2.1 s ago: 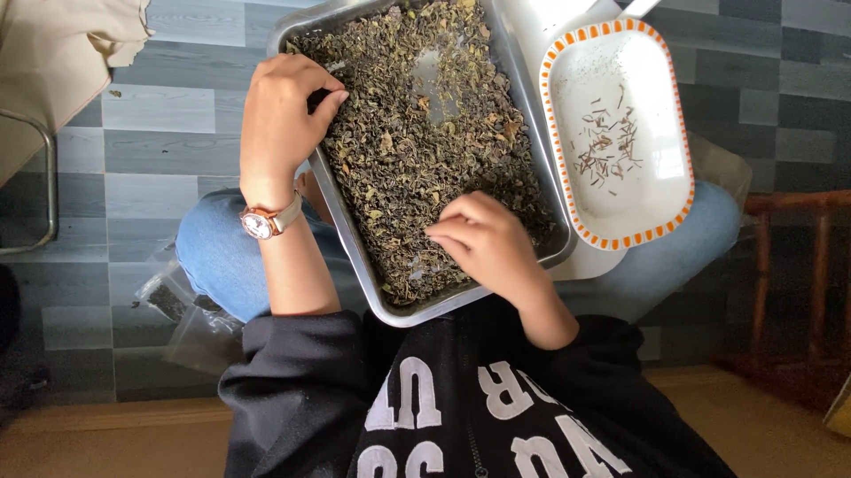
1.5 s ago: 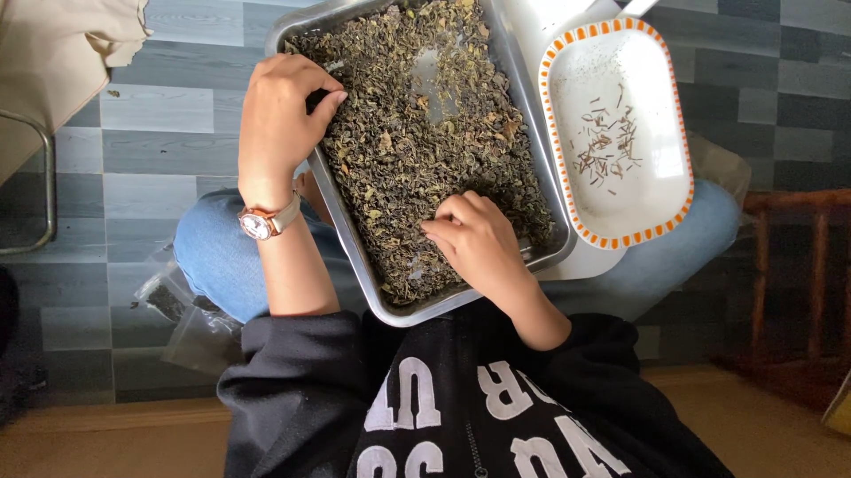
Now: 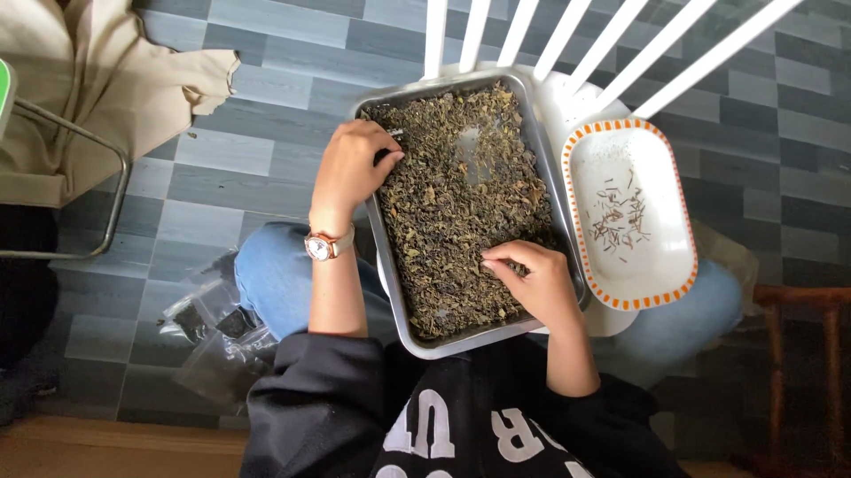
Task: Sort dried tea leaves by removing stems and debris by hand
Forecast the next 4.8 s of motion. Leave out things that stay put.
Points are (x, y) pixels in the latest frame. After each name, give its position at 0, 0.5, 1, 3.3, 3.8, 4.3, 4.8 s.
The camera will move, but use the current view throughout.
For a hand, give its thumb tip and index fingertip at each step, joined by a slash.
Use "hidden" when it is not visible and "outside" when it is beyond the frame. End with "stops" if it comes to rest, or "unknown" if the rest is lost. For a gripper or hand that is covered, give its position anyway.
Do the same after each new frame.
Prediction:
right hand: (488, 263)/(482, 260) (509, 249)/(497, 235) (532, 249)/(530, 241) unknown

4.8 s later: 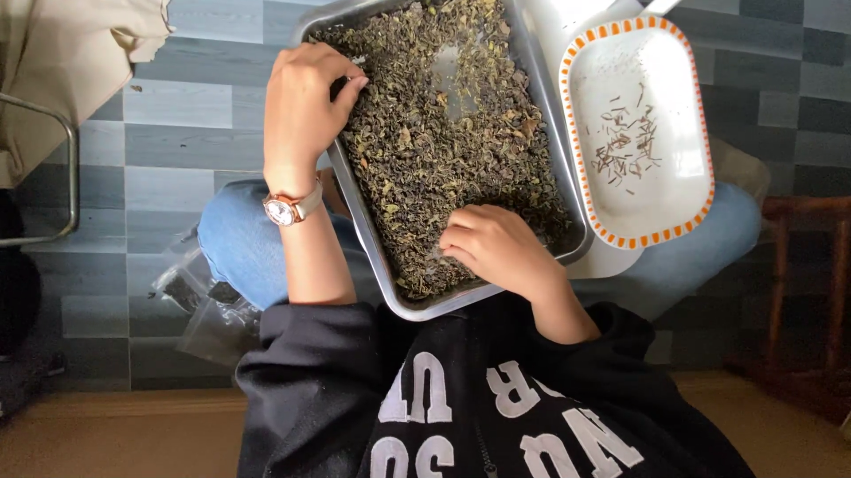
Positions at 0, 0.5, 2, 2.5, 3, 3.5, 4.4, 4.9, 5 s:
right hand: (445, 251)/(449, 251) (425, 286)/(431, 290) (628, 164)/(645, 142) (478, 223)/(477, 169) (478, 219)/(471, 188) (489, 225)/(474, 199) (492, 216)/(481, 193) (467, 234)/(455, 213) (460, 238)/(449, 217)

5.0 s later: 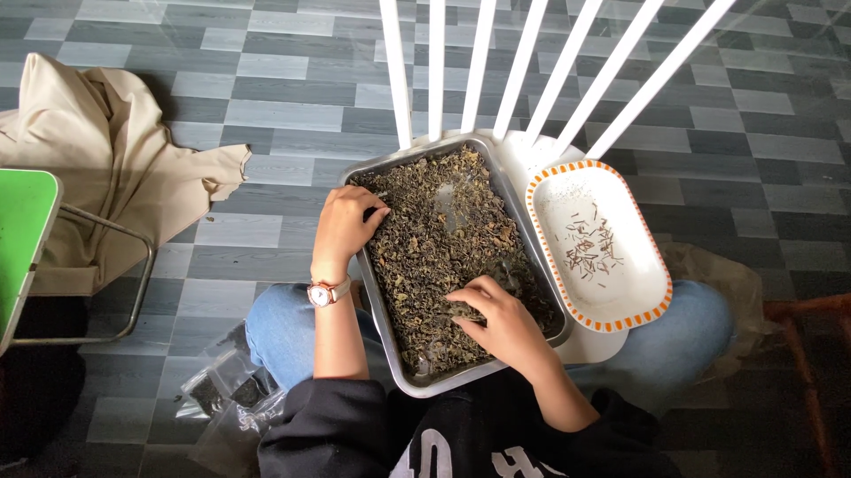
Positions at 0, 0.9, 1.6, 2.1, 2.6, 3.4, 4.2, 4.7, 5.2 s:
right hand: (460, 318)/(450, 301) (489, 298)/(477, 274) (503, 347)/(489, 273) (492, 326)/(474, 297) (491, 315)/(480, 298) (472, 320)/(465, 301) (467, 301)/(462, 285) (493, 285)/(493, 274) (476, 294)/(477, 292)

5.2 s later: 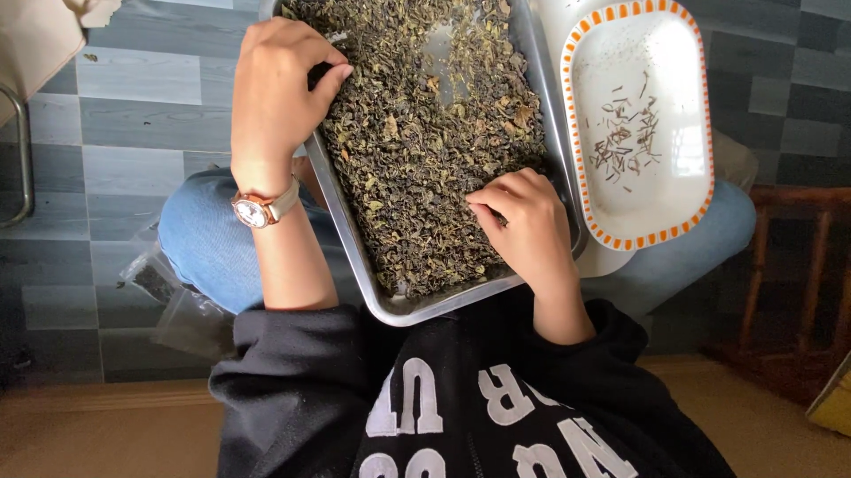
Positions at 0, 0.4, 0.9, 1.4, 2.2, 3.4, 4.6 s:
right hand: (471, 201)/(472, 199) (480, 202)/(482, 206) (482, 204)/(481, 199) (483, 199)/(489, 199) (628, 152)/(631, 149) (527, 200)/(522, 176) (525, 197)/(525, 192)

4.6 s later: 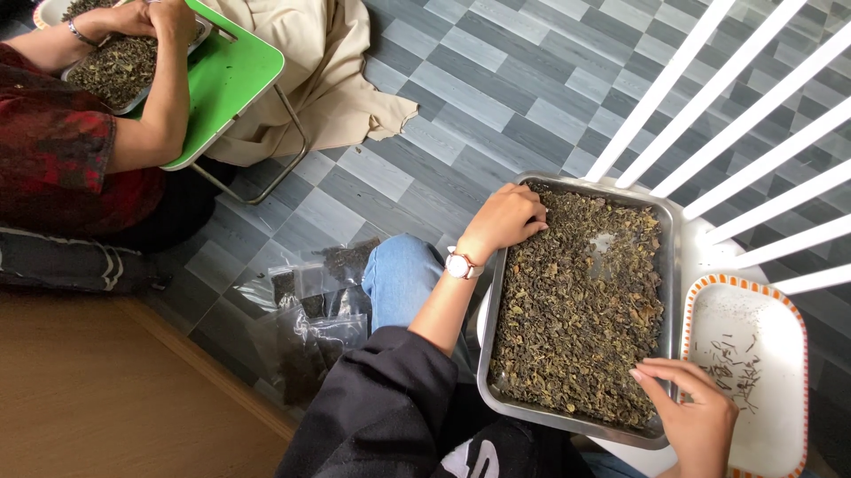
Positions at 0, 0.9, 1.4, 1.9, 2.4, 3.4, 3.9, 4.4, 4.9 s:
small dried tea stem: hidden hidden hidden hidden hidden (627, 367) (631, 363) (632, 364) (651, 359)
right hand: (638, 371)/(640, 367) (634, 372)/(638, 367) (638, 371)/(638, 362) (640, 371)/(640, 361) (638, 374)/(640, 362) (634, 374)/(634, 369) (632, 374)/(636, 364) (636, 372)/(640, 363) (656, 373)/(658, 358)

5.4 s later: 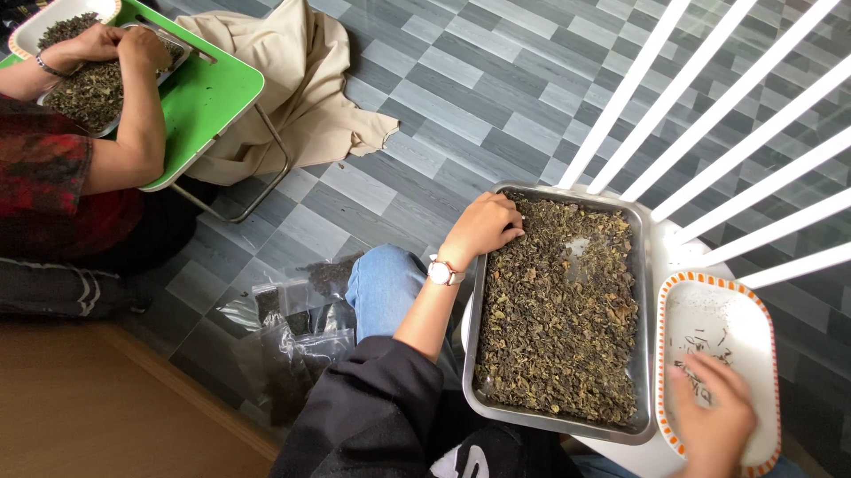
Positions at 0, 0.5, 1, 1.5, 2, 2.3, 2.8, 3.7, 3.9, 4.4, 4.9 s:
left hand: (523, 233)/(519, 231) (524, 233)/(518, 231) (524, 234)/(520, 231) (524, 233)/(519, 231) (523, 232)/(519, 231) (524, 233)/(520, 230) (523, 233)/(519, 231) (535, 279)/(537, 262) (539, 308)/(555, 283) (528, 300)/(553, 284) (533, 273)/(550, 281)
right hand: (668, 372)/(684, 356) (553, 364)/(552, 346) (574, 359)/(569, 341) (581, 363)/(576, 340) (579, 365)/(577, 352) (577, 365)/(577, 352) (581, 358)/(578, 354) (588, 362)/(589, 346) (599, 362)/(600, 337) (537, 384)/(541, 352) (552, 368)/(553, 358)

